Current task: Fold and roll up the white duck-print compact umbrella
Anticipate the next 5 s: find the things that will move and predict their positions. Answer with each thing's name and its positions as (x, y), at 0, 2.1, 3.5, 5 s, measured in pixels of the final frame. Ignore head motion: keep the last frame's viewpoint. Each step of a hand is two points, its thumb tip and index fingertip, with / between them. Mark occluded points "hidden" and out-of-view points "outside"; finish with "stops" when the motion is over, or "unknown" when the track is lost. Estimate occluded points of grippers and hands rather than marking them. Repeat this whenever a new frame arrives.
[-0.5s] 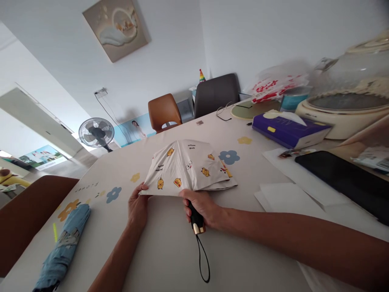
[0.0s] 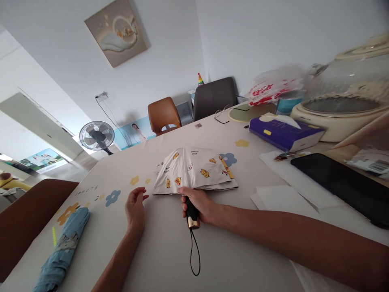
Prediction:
white duck-print compact umbrella: (191, 177) (188, 178) (188, 184) (194, 187)
left hand: (142, 192)/(143, 189) (174, 158)/(171, 154) (161, 170)/(155, 165) (160, 179)/(156, 172)
right hand: (180, 191)/(184, 198) (180, 210)/(185, 215) (174, 208)/(179, 210) (177, 206)/(181, 208)

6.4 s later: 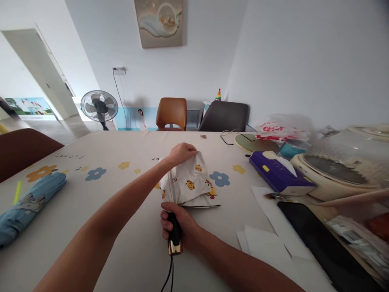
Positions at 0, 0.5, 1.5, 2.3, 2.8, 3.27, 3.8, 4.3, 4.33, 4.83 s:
white duck-print compact umbrella: (184, 189) (178, 185) (178, 189) (175, 187) (180, 189) (185, 188) (184, 189) (177, 187) stops
left hand: (195, 152)/(196, 154) (161, 150)/(164, 144) (155, 163)/(159, 163) (129, 188)/(133, 193) (170, 166)/(176, 158) (162, 172)/(165, 163) (182, 164)/(176, 156) (171, 160)/(174, 157) (172, 160)/(174, 157) (170, 155)/(175, 159)
right hand: (162, 204)/(166, 215) (162, 202)/(166, 213) (162, 200)/(166, 208) (164, 203)/(169, 215) (164, 205)/(169, 217) (166, 203)/(168, 219) (164, 213)/(167, 226) (158, 214)/(160, 229) (158, 213)/(159, 228) (160, 213)/(161, 225)

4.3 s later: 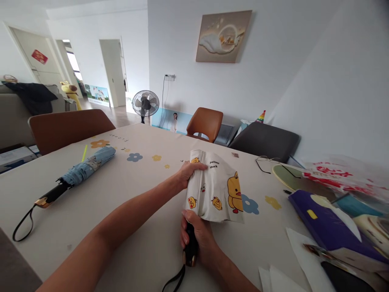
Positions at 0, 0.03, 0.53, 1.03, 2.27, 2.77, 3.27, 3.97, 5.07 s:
white duck-print compact umbrella: (208, 194) (208, 194) (208, 195) (210, 202) (206, 193) (204, 197) (202, 195) (204, 194) (206, 199)
left hand: (208, 167)/(210, 165) (208, 167)/(210, 165) (206, 162)/(208, 167) (213, 170)/(216, 165) (205, 151)/(210, 150) (191, 164)/(187, 171) (184, 170)/(183, 173) (179, 170)/(177, 169) (212, 168)/(208, 167)
right hand: (185, 210)/(184, 224) (185, 209)/(182, 223) (186, 210)/(185, 222) (190, 200)/(188, 211) (190, 200)/(190, 209) (190, 201)/(189, 209) (202, 194)/(195, 212) (197, 199)/(199, 206) (187, 212)/(189, 224)

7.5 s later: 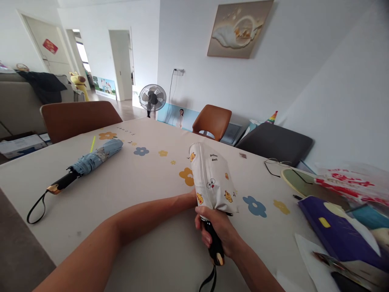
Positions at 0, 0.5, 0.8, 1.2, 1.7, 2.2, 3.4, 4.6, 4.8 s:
white duck-print compact umbrella: (211, 188) (210, 189) (211, 188) (239, 193) (220, 198) (223, 203) (215, 192) (222, 194) (226, 195)
right hand: (198, 208)/(199, 226) (194, 211)/(190, 215) (195, 208)/(197, 221) (208, 193)/(210, 205) (201, 196)/(201, 207) (204, 201)/(202, 209) (210, 195)/(205, 204) (208, 198)/(208, 208) (208, 198)/(208, 207)

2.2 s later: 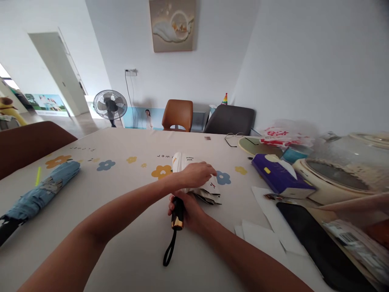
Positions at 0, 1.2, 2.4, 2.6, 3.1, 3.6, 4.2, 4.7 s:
white duck-print compact umbrella: (190, 186) (182, 179) (188, 178) (191, 178) (194, 181) (195, 173) (191, 173) (198, 178)
left hand: (208, 175)/(216, 178) (149, 172)/(150, 168) (149, 165)/(150, 163) (170, 165)/(174, 161) (181, 158)/(178, 154) (178, 147)/(193, 154) (170, 142)/(193, 149) unknown
right hand: (173, 191)/(173, 199) (177, 183)/(175, 193) (177, 187)/(178, 195) (177, 187)/(178, 195) (177, 188)/(178, 195) (173, 199)/(177, 204) (169, 201)/(169, 207) (175, 191)/(176, 197)

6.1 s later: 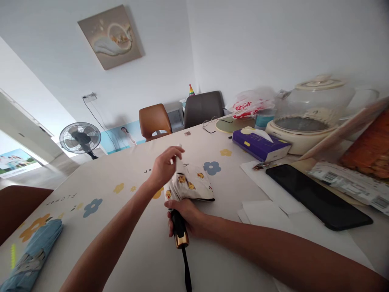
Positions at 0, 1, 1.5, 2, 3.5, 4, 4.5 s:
white duck-print compact umbrella: (184, 188) (175, 186) (174, 185) (180, 185) (189, 175) (183, 178) (181, 181)
left hand: (178, 162)/(183, 161) (141, 182)/(137, 183) (133, 181)/(132, 184) (141, 179)/(141, 178) (181, 170)/(170, 160) (161, 167)/(168, 164) (160, 162)/(169, 161)
right hand: (166, 204)/(169, 211) (175, 187)/(174, 208) (170, 198)/(174, 208) (171, 196)/(177, 203) (171, 197)/(175, 208) unknown

